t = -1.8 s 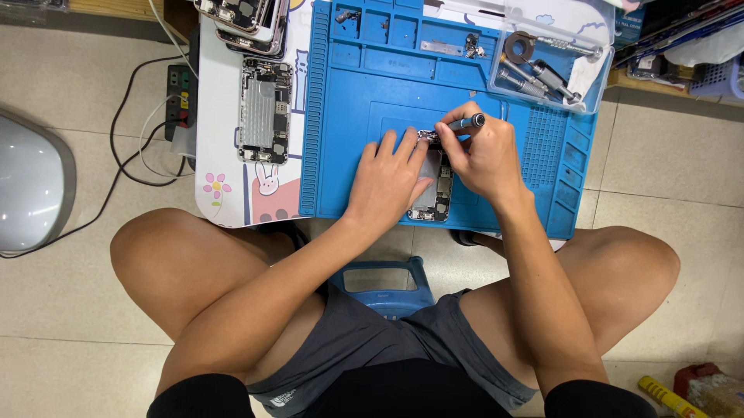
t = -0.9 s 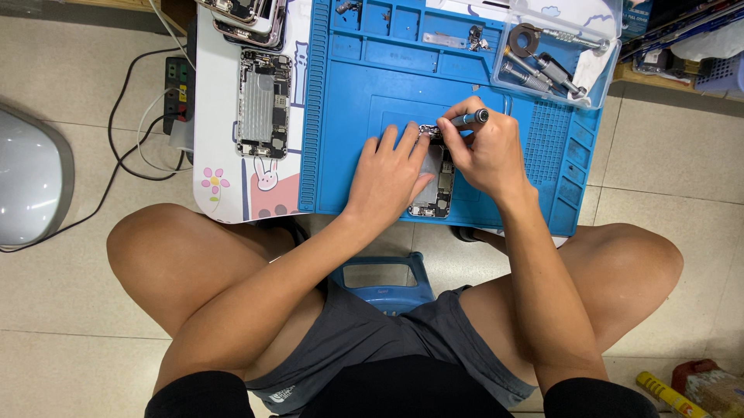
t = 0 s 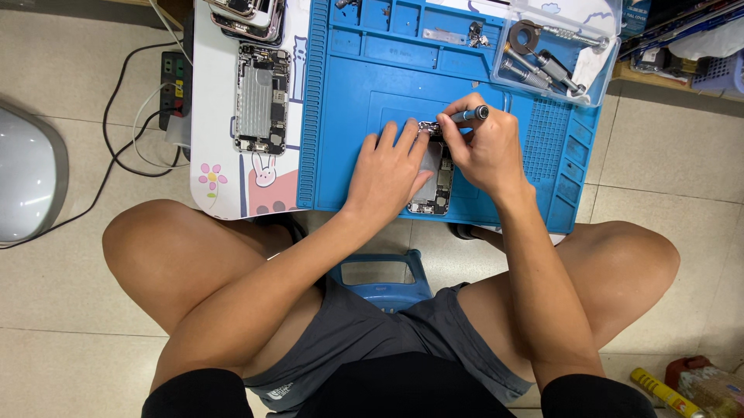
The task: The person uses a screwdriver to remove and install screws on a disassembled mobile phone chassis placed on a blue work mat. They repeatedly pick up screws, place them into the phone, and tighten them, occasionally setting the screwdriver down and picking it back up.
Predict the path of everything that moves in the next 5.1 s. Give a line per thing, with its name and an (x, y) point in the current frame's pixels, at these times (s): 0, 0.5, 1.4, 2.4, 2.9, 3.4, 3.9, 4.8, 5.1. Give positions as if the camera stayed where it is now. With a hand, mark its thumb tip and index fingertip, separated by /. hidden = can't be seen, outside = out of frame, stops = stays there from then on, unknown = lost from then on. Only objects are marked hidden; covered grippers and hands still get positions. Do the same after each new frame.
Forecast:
blue precision screwdriver: (460, 117) (461, 113) (450, 108) (440, 117) (445, 115) (449, 114) (501, 111) (498, 135) (517, 128)
left hand: (428, 174)/(424, 136) (429, 174)/(424, 136) (435, 167)/(430, 131) (436, 168)/(427, 130) (435, 168)/(429, 127) (435, 168)/(430, 126) (439, 153)/(430, 115) (439, 143)/(445, 137) (422, 147)/(430, 141)
right hand: (443, 116)/(447, 117) (441, 114)/(448, 114) (451, 97)/(446, 89) (449, 100)/(463, 116) (431, 96)/(440, 86) (438, 113)/(442, 101) (479, 102)/(494, 101) (480, 119)/(487, 128) (511, 110)/(530, 93)

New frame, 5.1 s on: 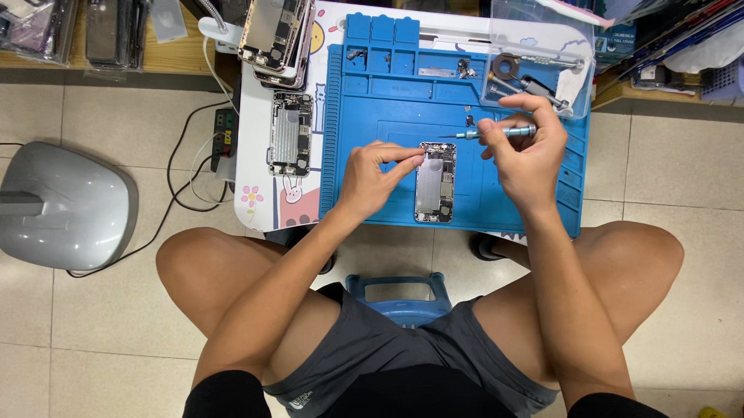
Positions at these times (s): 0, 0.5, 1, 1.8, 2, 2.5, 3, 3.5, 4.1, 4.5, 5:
blue precision screwdriver: (493, 132) (510, 134) (501, 135) (528, 132) (536, 136) (509, 118) (505, 113) (500, 119) (484, 124) (489, 121) (491, 120)
left hand: (418, 157)/(425, 151) (391, 165)/(404, 152) (416, 157)/(427, 146) (417, 161)/(428, 151) (422, 152)/(433, 153) (417, 134)/(418, 152) (385, 105)/(384, 110) (364, 87)/(359, 80) (353, 82)/(353, 91) (339, 83)/(346, 86) (348, 64)/(355, 70)
right hand: (484, 118)/(500, 104) (508, 117)/(512, 99) (510, 131)/(489, 119) (540, 125)/(518, 114) (519, 129)/(520, 123) (499, 110)/(496, 110) (492, 104)/(488, 107) (486, 114)/(484, 118) (470, 118)/(468, 122) (474, 117)/(473, 120) (475, 114)/(474, 119)

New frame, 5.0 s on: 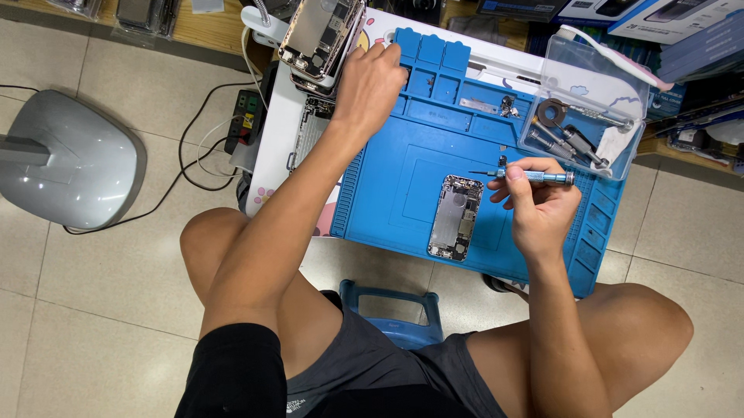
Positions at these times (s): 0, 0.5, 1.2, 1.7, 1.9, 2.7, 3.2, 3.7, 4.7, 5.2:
blue precision screwdriver: (527, 175) (529, 175) (514, 179) (509, 186) (509, 185) (508, 185) (514, 187) (561, 176) (519, 221) (526, 226)
left hand: (384, 78)/(390, 86) (365, 92)/(372, 98) (384, 94)/(376, 97) (378, 92)/(381, 101) (385, 94)/(392, 91) (374, 69)/(381, 79) (380, 66)/(384, 79) (405, 54)/(402, 57) (447, 202)/(456, 206) (457, 200)/(464, 204)
right hand: (511, 166)/(508, 170) (514, 166)/(510, 170) (497, 172)/(494, 174) (487, 180)/(485, 181) (486, 181)/(485, 180) (485, 180)/(484, 180) (492, 181)/(490, 181) (550, 165)/(544, 160) (494, 209)/(495, 208) (492, 213)/(497, 214)

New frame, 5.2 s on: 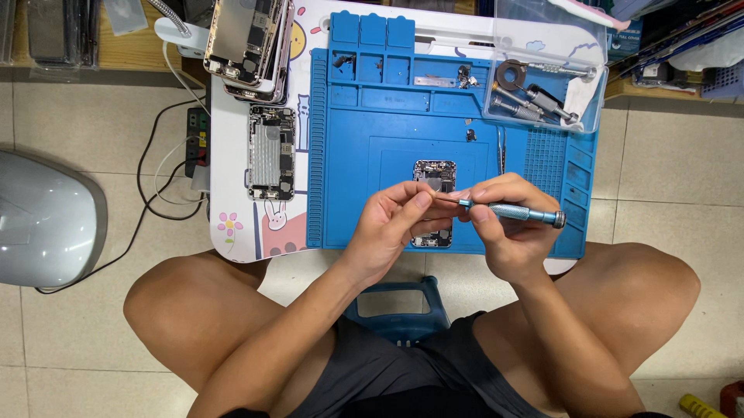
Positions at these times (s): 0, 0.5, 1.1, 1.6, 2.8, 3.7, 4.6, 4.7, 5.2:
blue precision screwdriver: (507, 211) (513, 208) (512, 211) (510, 199) (451, 156) (447, 158) (447, 162) (449, 160) hidden
left hand: (430, 196)/(438, 198) (438, 196)/(446, 195) (439, 199)/(447, 198) (419, 184)/(434, 188) (428, 210)/(419, 174) stops
right hand: (468, 203)/(474, 203) (476, 201)/(479, 201) (472, 205)/(476, 205) (479, 192)/(481, 192) (432, 152)/(435, 156) (428, 154)/(433, 157) (439, 151)/(438, 151) (440, 150)/(439, 149) (424, 148)/(442, 160)

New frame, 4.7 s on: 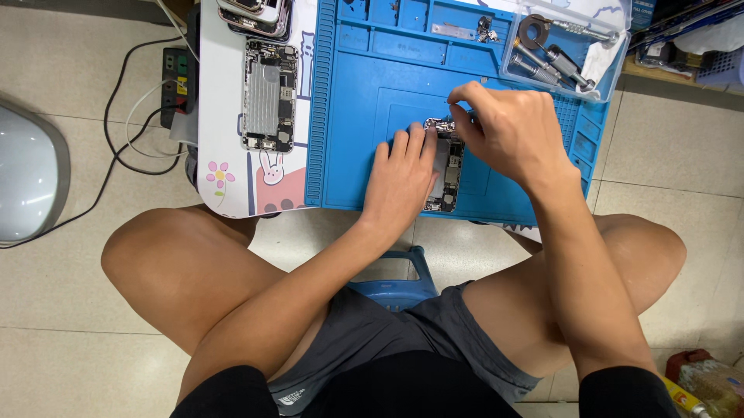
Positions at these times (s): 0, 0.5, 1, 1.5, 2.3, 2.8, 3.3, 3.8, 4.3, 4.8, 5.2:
blue precision screwdriver: (468, 115) hidden hidden hidden (453, 106) (453, 102) (452, 106) hidden hidden hidden hidden
opened phone chassis: (442, 166) (442, 166) (442, 166) (442, 166) (457, 158) (457, 160) (449, 166) (439, 167) stops
left hand: (436, 170)/(429, 128) (436, 175)/(428, 132) (434, 185)/(432, 142) (435, 213)/(429, 162) (462, 203)/(469, 202) (462, 203)/(466, 204) (445, 208)/(452, 212) (427, 205)/(434, 206) (432, 211)/(431, 206) (436, 205)/(439, 201) (430, 208)/(439, 185)
right hand: (460, 103)/(460, 102) (445, 98)/(462, 113) (442, 105)/(461, 116) (449, 114)/(455, 118) (452, 82)/(449, 73) (455, 80)/(448, 75) (454, 88)/(454, 92) (452, 96)/(466, 110) (450, 100)/(461, 112) (450, 104)/(457, 115) (452, 110)/(460, 116)

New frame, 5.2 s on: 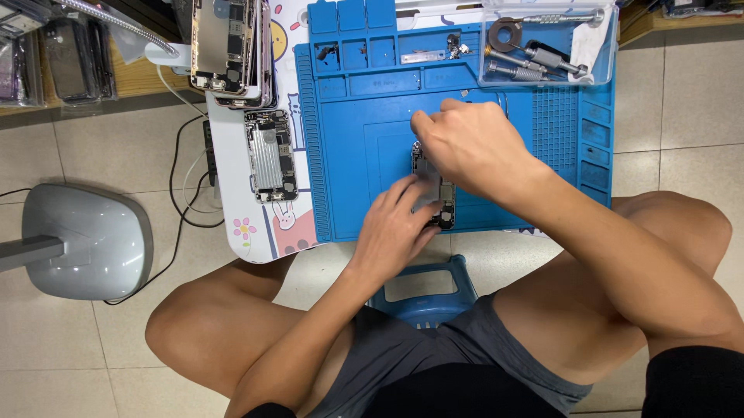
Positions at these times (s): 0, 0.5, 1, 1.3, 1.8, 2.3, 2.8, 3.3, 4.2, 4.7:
blue precision screwdriver: hidden hidden (480, 123) (507, 149) (494, 127) (476, 127) (464, 137) (461, 137) (457, 137) (442, 129)
left hand: (435, 227)/(438, 205) (431, 228)/(428, 188) (442, 214)/(428, 185) (445, 214)/(429, 189) (417, 157)/(413, 139) (425, 165)/(416, 143) stops
right hand: (429, 135)/(439, 138) (419, 126)/(432, 126) (478, 105)/(472, 101) (491, 142)/(497, 138) (488, 115)/(478, 109) (455, 120)/(459, 126) (443, 128)/(451, 136) (440, 129)/(447, 136) (435, 131)/(444, 138) (413, 136)/(428, 97)

